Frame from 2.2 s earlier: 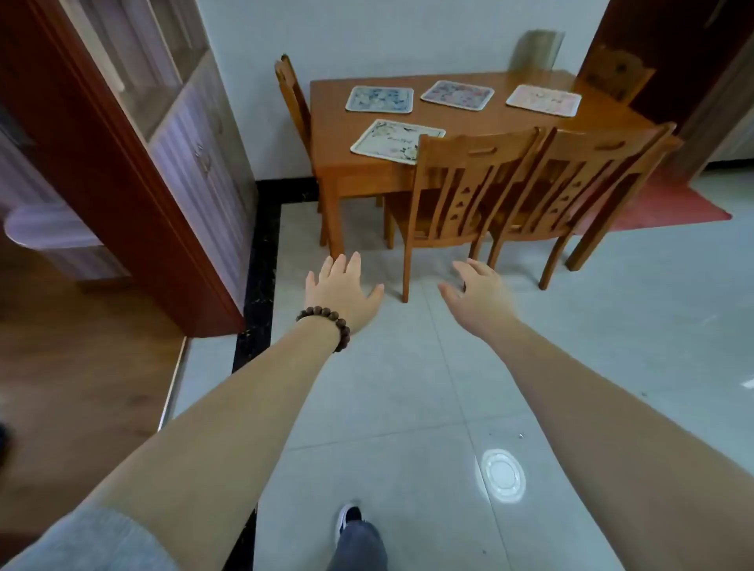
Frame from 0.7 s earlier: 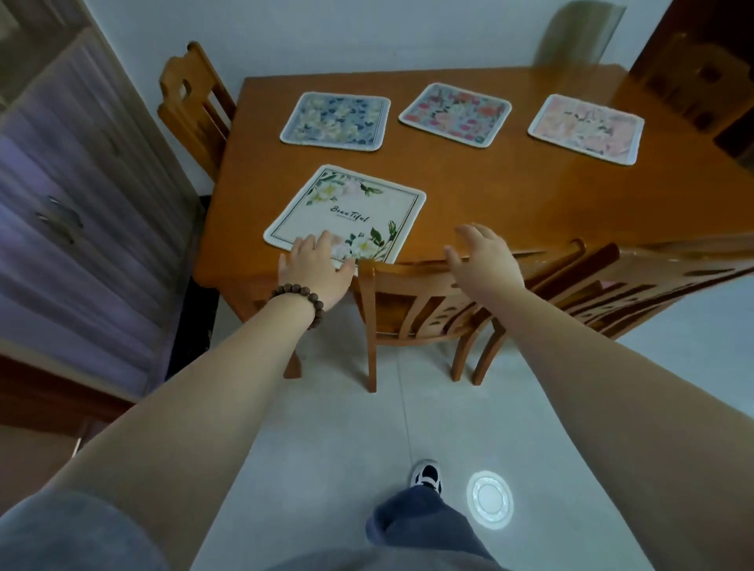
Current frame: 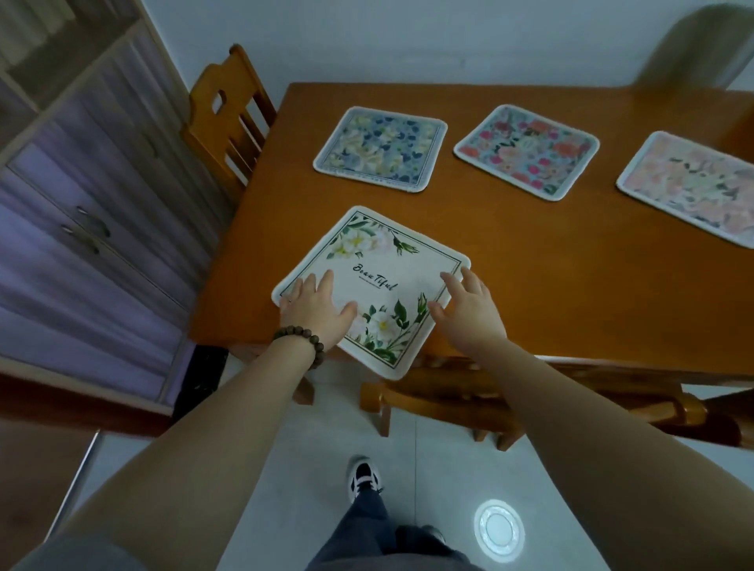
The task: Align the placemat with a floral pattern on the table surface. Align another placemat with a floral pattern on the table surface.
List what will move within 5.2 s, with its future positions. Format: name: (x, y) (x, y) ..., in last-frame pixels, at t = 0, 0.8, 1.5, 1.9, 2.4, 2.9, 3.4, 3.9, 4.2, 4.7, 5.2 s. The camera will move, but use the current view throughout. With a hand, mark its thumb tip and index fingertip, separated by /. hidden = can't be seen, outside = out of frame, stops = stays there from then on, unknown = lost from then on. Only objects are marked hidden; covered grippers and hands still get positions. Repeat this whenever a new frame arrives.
white floral placemat with 'Beautiful' text: (373, 283) (386, 281) (445, 260) (447, 257) (461, 261) (471, 276) (472, 284) (460, 276) stops
left hand: (354, 297)/(329, 266) (347, 334)/(327, 282) (423, 326)/(398, 281) (424, 309)/(389, 257) (441, 331)/(413, 274) (442, 349)/(421, 292) (430, 352)/(420, 303) (409, 300)/(391, 274) (356, 289)/(329, 267) (209, 300)/(180, 277) (108, 277)/(96, 252)
right hand: (430, 298)/(445, 267) (400, 303)/(420, 274) (469, 276)/(479, 245) (450, 322)/(484, 278) (478, 325)/(506, 277) (489, 345)/(517, 292) (491, 354)/(520, 300) (495, 284)/(507, 258) (437, 263)/(439, 241) (287, 261)/(296, 243) (202, 251)/(227, 238)

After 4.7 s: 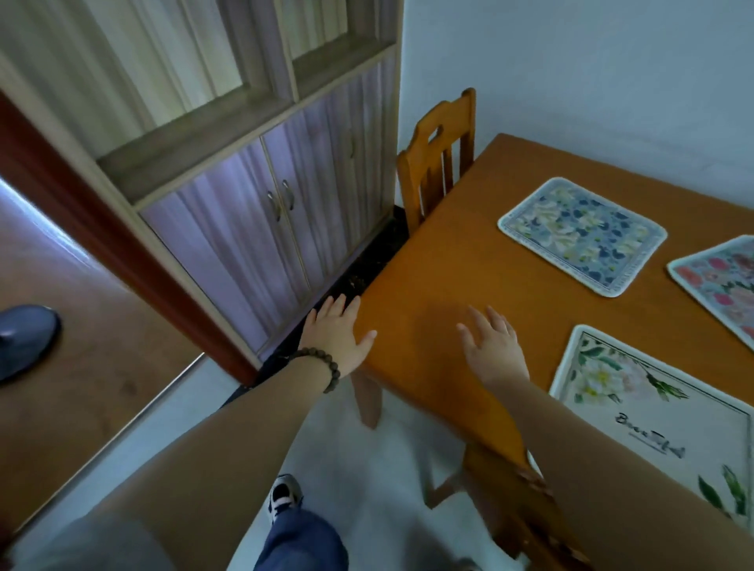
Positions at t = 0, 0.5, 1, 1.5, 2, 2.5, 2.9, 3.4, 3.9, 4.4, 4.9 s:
blue placemat with white flowers: (582, 232) (582, 232) (582, 232) (582, 232) (582, 232) (577, 229) (579, 243) (573, 246) (547, 233) (527, 225) (515, 222)
left hand: (374, 325)/(356, 290) (300, 262)/(298, 234) (352, 218)/(357, 192) (459, 196)/(475, 178) (507, 179)/(532, 169) (527, 178)/(565, 172) (532, 192)/(586, 188) (522, 194)/(576, 188) (494, 183)/(543, 176) (472, 175)/(520, 168) (472, 171)/(513, 165)
right hand: (460, 323)/(470, 305) (382, 274)/(404, 268) (414, 236)/(437, 235) (493, 219)/(517, 230) (517, 209)/(539, 224) (507, 202)/(533, 227) (511, 202)/(542, 242) (506, 206)/(539, 239) (477, 197)/(512, 224) (460, 190)/(496, 215) (450, 188)/(485, 206)

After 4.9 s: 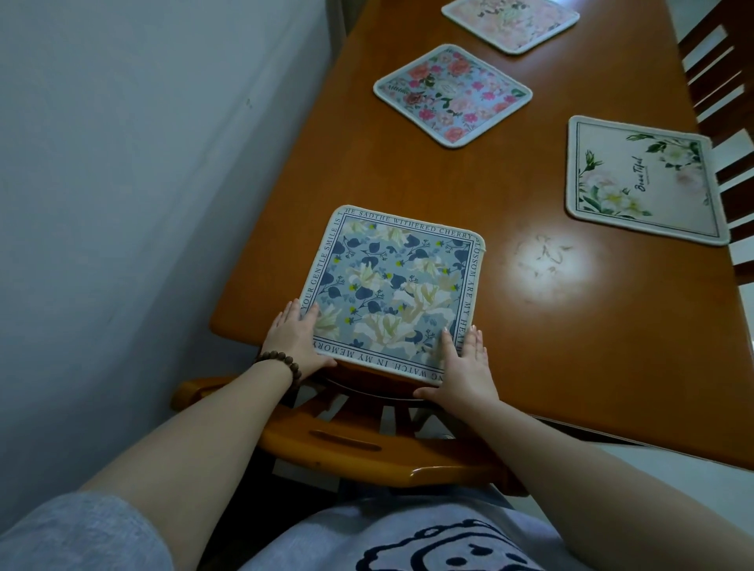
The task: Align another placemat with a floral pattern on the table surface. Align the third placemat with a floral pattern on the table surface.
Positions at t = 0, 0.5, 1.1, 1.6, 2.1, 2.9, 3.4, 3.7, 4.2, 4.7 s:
left hand: (341, 359)/(314, 297) (340, 366)/(314, 300) (471, 299)/(443, 258) (616, 321)/(593, 275) outside outside outside outside outside outside
right hand: (414, 385)/(449, 320) (421, 382)/(449, 320) (519, 313)/(553, 282) (672, 351)/(711, 333) outside outside outside outside outside outside

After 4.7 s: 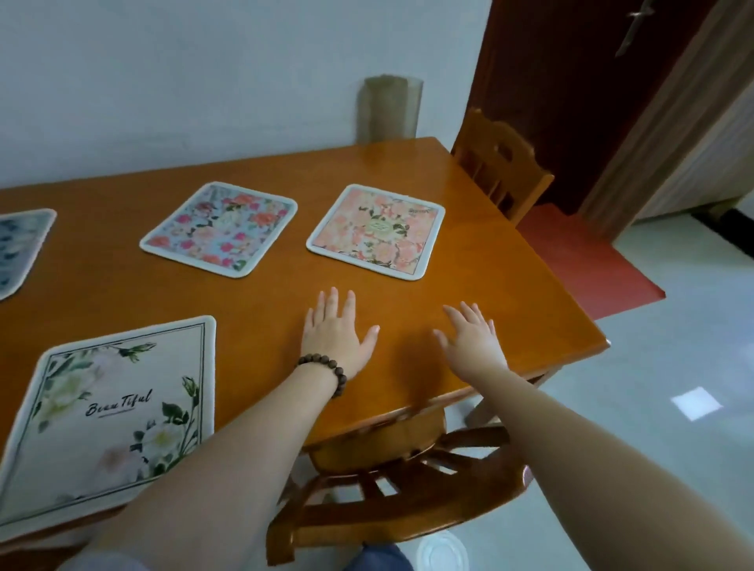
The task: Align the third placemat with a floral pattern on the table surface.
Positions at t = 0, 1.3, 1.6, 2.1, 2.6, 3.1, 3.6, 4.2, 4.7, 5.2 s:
pale pink floral placemat: (379, 228) (378, 227) (378, 238) (361, 287) (360, 331) (359, 332) (361, 316) (357, 321) (353, 329) (355, 329)
left hand: (377, 321)/(349, 287) (382, 267)/(375, 249) (364, 272)/(366, 258) (353, 336)/(361, 315) (384, 387)/(373, 370) (378, 400)/(315, 368) (353, 374)/(290, 338) (391, 371)/(326, 346) (344, 353)/(288, 323) (358, 410)/(296, 357)
right hand: (435, 326)/(447, 300) (405, 265)/(404, 260) (409, 275)/(405, 271) (414, 327)/(407, 323) (435, 372)/(423, 361) (408, 374)/(416, 344) (388, 367)/(404, 326) (402, 313)/(407, 282) (403, 368)/(422, 334) (412, 390)/(422, 327)

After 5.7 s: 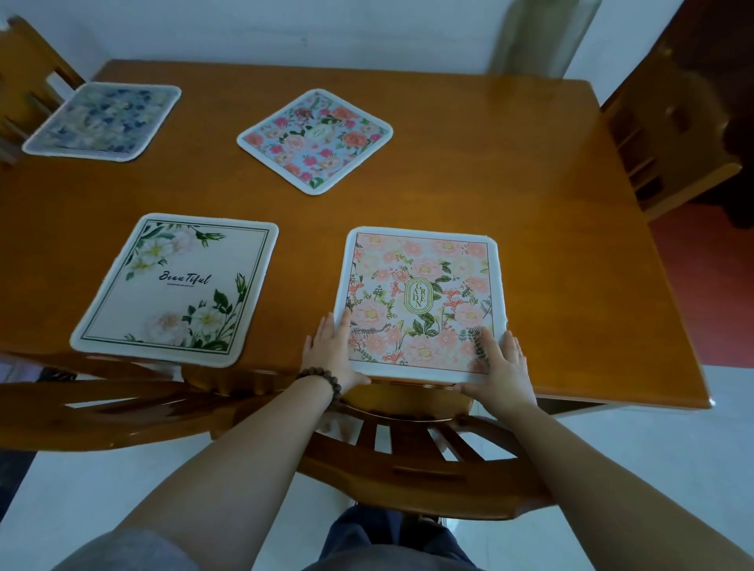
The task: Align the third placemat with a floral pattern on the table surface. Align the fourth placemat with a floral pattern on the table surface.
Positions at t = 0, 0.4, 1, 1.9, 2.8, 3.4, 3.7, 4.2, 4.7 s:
pale pink floral placemat: (418, 295) (418, 295) (431, 285) stops
left hand: (373, 377)/(344, 305) (374, 377)/(338, 310) (409, 315)/(384, 277) outside/(753, 286) outside (678, 79)/(636, 69) (614, 76)/(580, 76) (570, 71)/(544, 77) (467, 93)/(437, 97)
right hand: (454, 382)/(486, 323) (453, 382)/(486, 322) (509, 336)/(538, 308) outside outside (701, 57)/(682, 45) (615, 56)/(591, 49) (562, 60)/(533, 57) (463, 89)/(440, 85)

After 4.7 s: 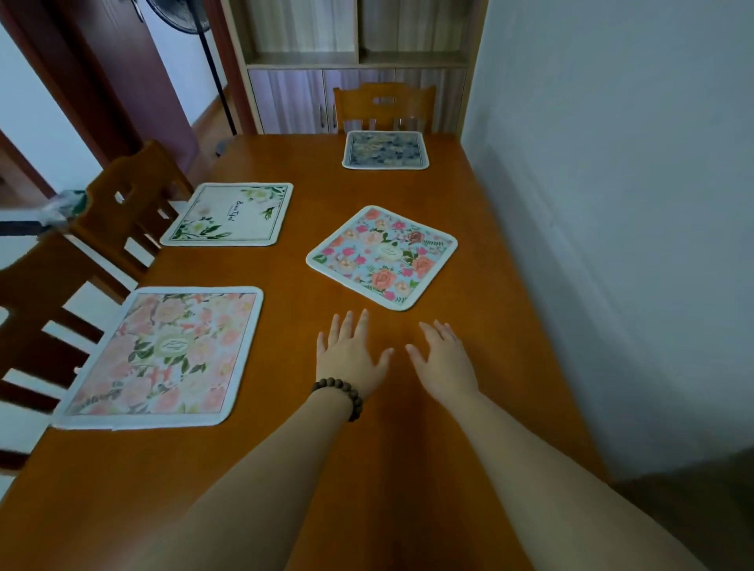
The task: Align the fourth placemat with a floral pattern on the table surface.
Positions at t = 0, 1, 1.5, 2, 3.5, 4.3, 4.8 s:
light blue placemat with pink roses: (383, 253) (378, 258) (383, 332) (381, 490) (382, 500) (398, 537) (398, 545)
left hand: (391, 341)/(362, 303) (386, 314)/(380, 296) (382, 399)/(382, 393) outside outside/(359, 553) outside/(340, 500) outside/(328, 559)
right hand: (409, 341)/(422, 319) (403, 311)/(403, 311) (410, 411)/(412, 410) outside (438, 493)/(450, 434) outside/(493, 536) outside/(486, 531)

